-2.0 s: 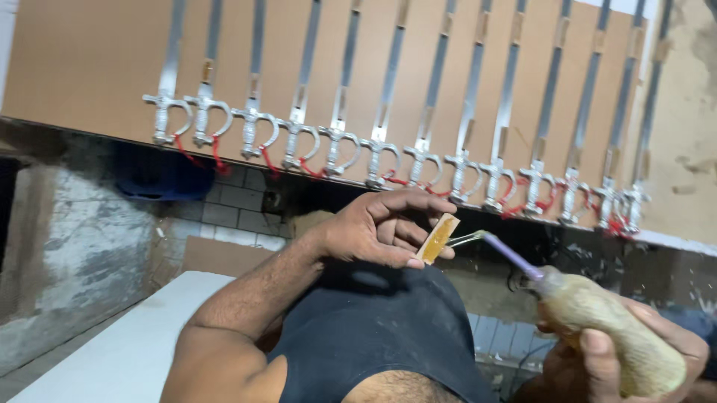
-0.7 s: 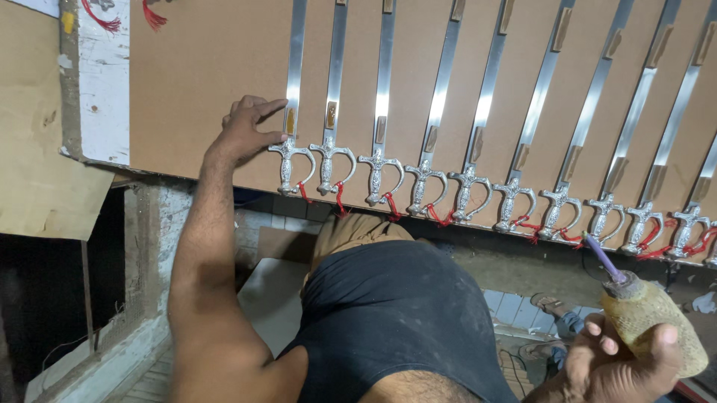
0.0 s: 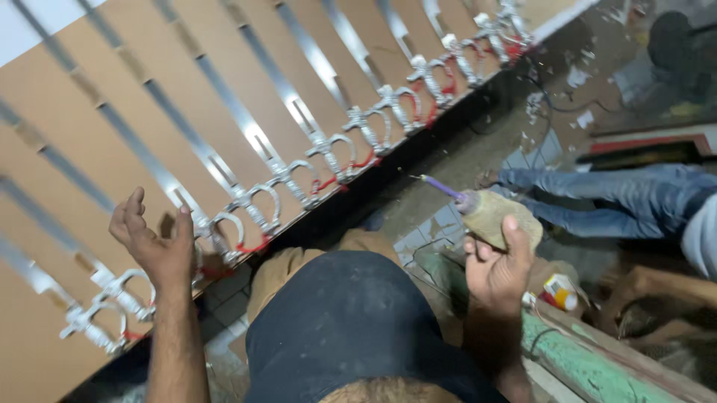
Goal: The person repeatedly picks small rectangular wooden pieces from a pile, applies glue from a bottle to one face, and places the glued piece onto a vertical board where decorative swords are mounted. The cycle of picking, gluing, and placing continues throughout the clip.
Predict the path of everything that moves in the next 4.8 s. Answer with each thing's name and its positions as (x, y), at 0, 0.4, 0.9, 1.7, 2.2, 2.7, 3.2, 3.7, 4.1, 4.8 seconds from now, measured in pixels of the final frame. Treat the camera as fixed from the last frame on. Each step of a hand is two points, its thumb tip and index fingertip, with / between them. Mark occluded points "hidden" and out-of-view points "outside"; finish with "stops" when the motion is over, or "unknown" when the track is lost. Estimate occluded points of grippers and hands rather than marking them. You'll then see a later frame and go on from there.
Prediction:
glue bottle with purple nozzle: (499, 219) (668, 186) outside outside outside outside outside outside outside outside
small rectangular wooden piece: hidden hidden outside outside outside outside outside outside (690, 315) (636, 262)
left hand: (184, 214)/(141, 196) (405, 114)/(394, 85) (548, 43)/(555, 25) outside (665, 49)/(702, 4) (699, 226)/outside (696, 328)/outside (649, 327)/(669, 267) (615, 315)/(633, 253) (581, 273)/(585, 214)
right hand: (515, 222)/(506, 216) (670, 195)/(658, 190) outside outside/(714, 142) outside outside outside outside outside outside

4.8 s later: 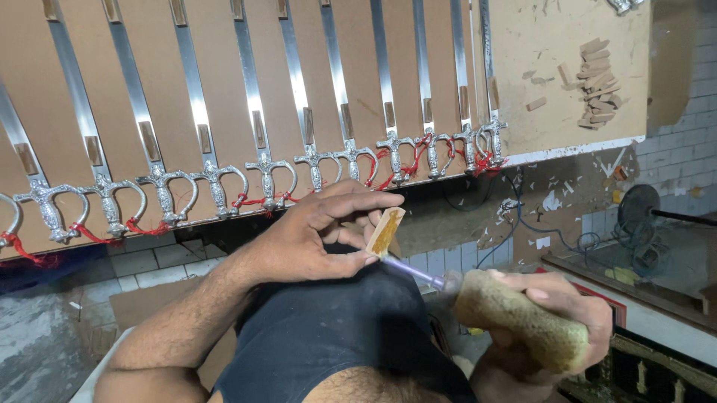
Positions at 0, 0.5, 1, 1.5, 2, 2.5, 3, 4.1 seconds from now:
glue bottle with purple nozzle: (521, 318) (629, 199) (507, 91) (508, 25) (523, 108) stops
small rectangular wooden piece: (384, 233) (399, 178) (311, 224) (219, 284) outside outside outside hidden
left hand: (370, 257)/(399, 200) (360, 222)/(358, 159) (290, 259)/(246, 222) (242, 290)/(179, 276) outside outside outside outside
right hand: (504, 312)/(549, 293) (676, 212)/(652, 183) (525, 91)/(530, 81) (490, 34)/(538, 13) (505, 67)/(554, 46) (324, 208)/(347, 186) (259, 265)/(284, 246) (309, 293)/(336, 289)

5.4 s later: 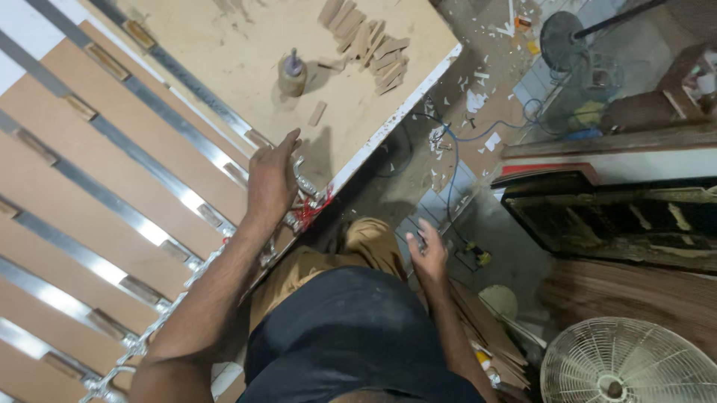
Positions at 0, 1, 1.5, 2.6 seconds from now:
pile of small wooden pieces: (365, 41) (421, 5) outside (445, 7)
left hand: (294, 168)/(295, 134) (407, 45)/(373, 11) (422, 36)/(397, 8) (424, 28)/outside
right hand: (408, 237)/(422, 221) (411, 78)/(437, 0) (444, 4)/outside (432, 95)/(457, 8)

